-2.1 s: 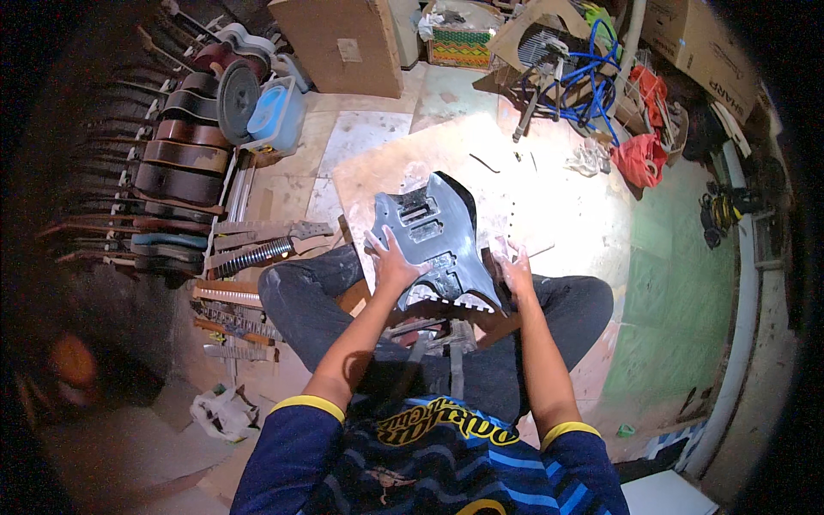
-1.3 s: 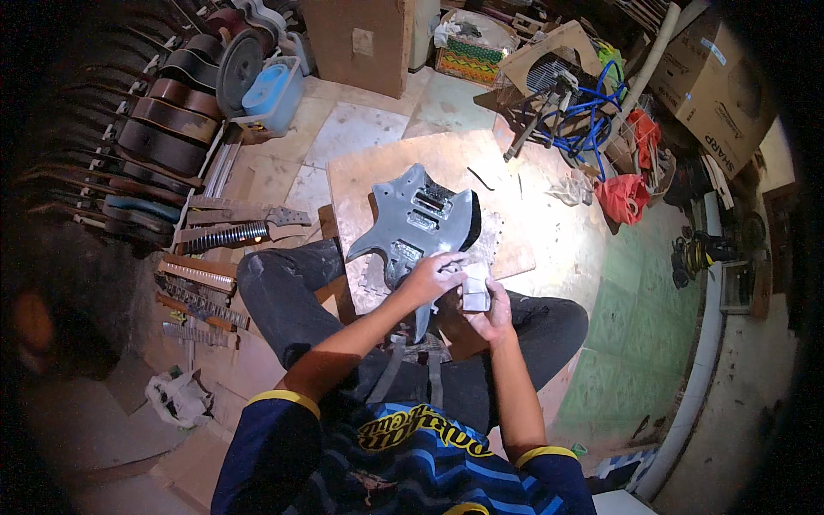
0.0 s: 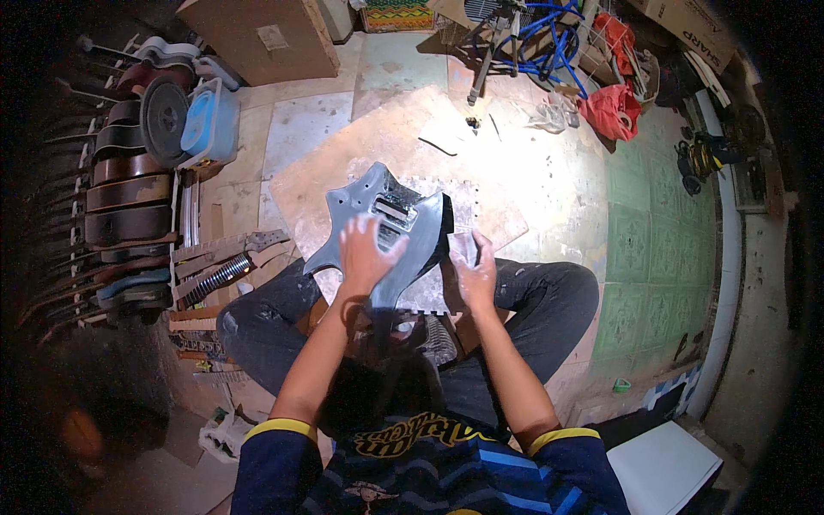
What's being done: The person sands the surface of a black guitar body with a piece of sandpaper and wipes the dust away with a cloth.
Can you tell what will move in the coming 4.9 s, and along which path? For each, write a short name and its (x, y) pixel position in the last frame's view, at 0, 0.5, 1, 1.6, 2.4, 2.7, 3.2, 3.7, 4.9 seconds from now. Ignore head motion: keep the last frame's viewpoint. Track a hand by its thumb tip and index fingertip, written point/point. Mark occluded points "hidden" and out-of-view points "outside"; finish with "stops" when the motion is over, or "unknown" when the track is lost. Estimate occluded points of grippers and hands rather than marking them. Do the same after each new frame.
folded sandpaper pad: (462, 248) (451, 213) (444, 246) (450, 203) (451, 237) (449, 181) (420, 225) (425, 186) (423, 231)
left hand: (406, 248)/(380, 214) (400, 224)/(392, 198) (395, 221)/(388, 196) (395, 222)/(386, 212) stops
right hand: (454, 255)/(472, 234) (444, 225)/(455, 207) (440, 242)/(451, 224) (444, 215)/(454, 195) (447, 233)/(455, 218) (446, 183)/(452, 168) (419, 234)/(419, 215) (425, 190)/(428, 172) (423, 234)/(421, 216)

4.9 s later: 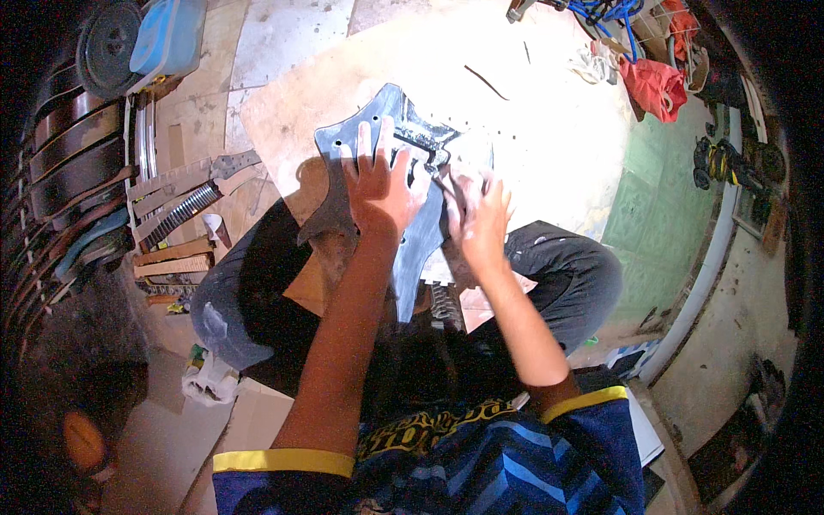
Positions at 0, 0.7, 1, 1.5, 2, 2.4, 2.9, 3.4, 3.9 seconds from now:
folded sandpaper pad: (455, 191) (505, 133) (480, 180) (487, 138) (484, 195) (488, 183) (488, 128) (492, 164) (488, 173)
left hand: (420, 173)/(403, 150) (423, 160)/(407, 145) (425, 170)/(418, 153) (423, 171)/(418, 157) stops
right hand: (453, 194)/(455, 171) (500, 126)/(507, 114) (473, 173)/(488, 157) (477, 139)/(494, 125) (477, 183)/(491, 165) (479, 168)/(496, 148) (482, 137)/(495, 120) (484, 158)/(498, 140) (477, 167)/(493, 154)

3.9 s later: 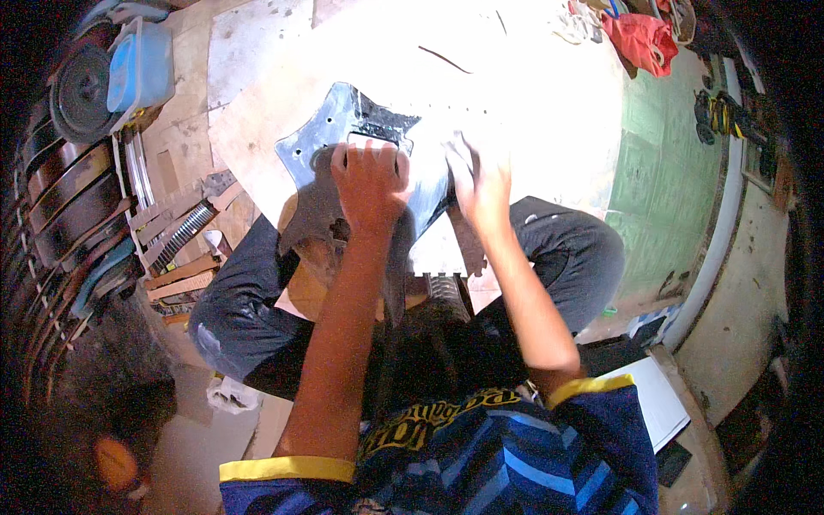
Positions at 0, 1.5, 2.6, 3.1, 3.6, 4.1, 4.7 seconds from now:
folded sandpaper pad: (461, 154) (497, 194) (441, 143) (453, 120) (426, 191) (443, 151) (437, 172)
left hand: (398, 155)/(388, 152) (445, 168)/(426, 123) (381, 144)/(356, 120) stops
right hand: (448, 150)/(463, 133) (494, 194)/(504, 172) (431, 145)/(446, 126) (440, 129)/(452, 117) (424, 183)/(437, 164) (434, 152)/(443, 130) (432, 170)/(437, 153)

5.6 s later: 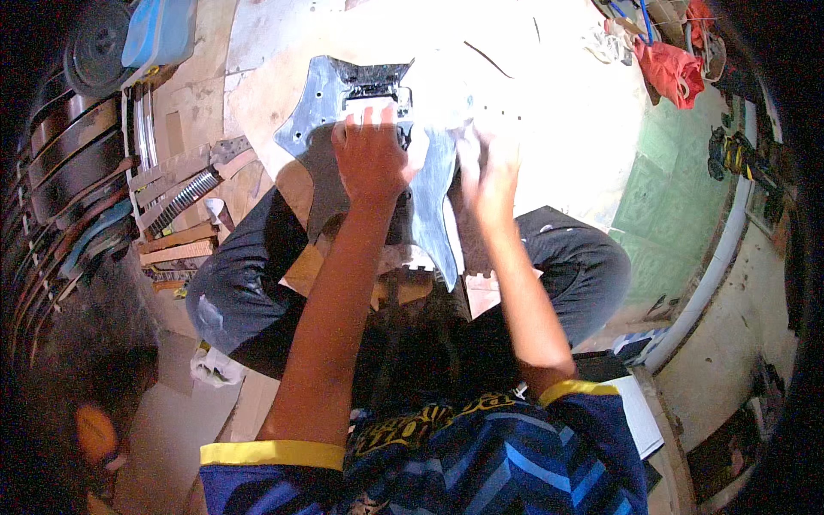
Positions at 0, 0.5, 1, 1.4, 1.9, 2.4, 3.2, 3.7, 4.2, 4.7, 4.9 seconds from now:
black guitar body: (377, 151) (378, 148) (375, 150) (376, 150) (374, 151) (376, 151) (392, 174) (390, 171) stops
folded sandpaper pad: (472, 147) (482, 83) (472, 138) (472, 138) (468, 110) (498, 193) (453, 222) (470, 169) (480, 137) (437, 229) (480, 146)
left hand: (414, 136)/(389, 105) (420, 133)/(391, 103) (416, 132)/(385, 102) (420, 133)/(386, 105) (421, 133)/(388, 106) (419, 125)/(387, 99) (422, 166)/(405, 141) (424, 164)/(408, 136) (422, 169)/(408, 143) (422, 163)/(406, 136) (420, 163)/(406, 135)
right hand: (465, 143)/(478, 125) (474, 102)/(489, 80) (466, 139)/(481, 121) (466, 136)/(480, 113) (461, 115)/(472, 92) (482, 196)/(499, 175) (446, 220)/(442, 200) (459, 175)/(463, 147) (474, 143)/(485, 122) (431, 242)/(435, 217) (465, 169)/(478, 145)

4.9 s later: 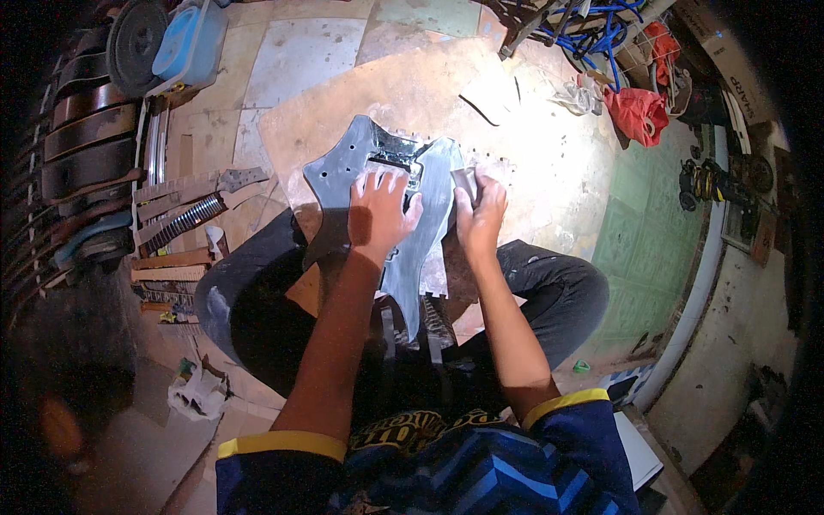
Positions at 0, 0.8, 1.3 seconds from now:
folded sandpaper pad: (466, 185) (472, 176) (466, 214)
right hand: (453, 206)/(464, 185) (468, 179)/(479, 162) (461, 214)/(470, 196)

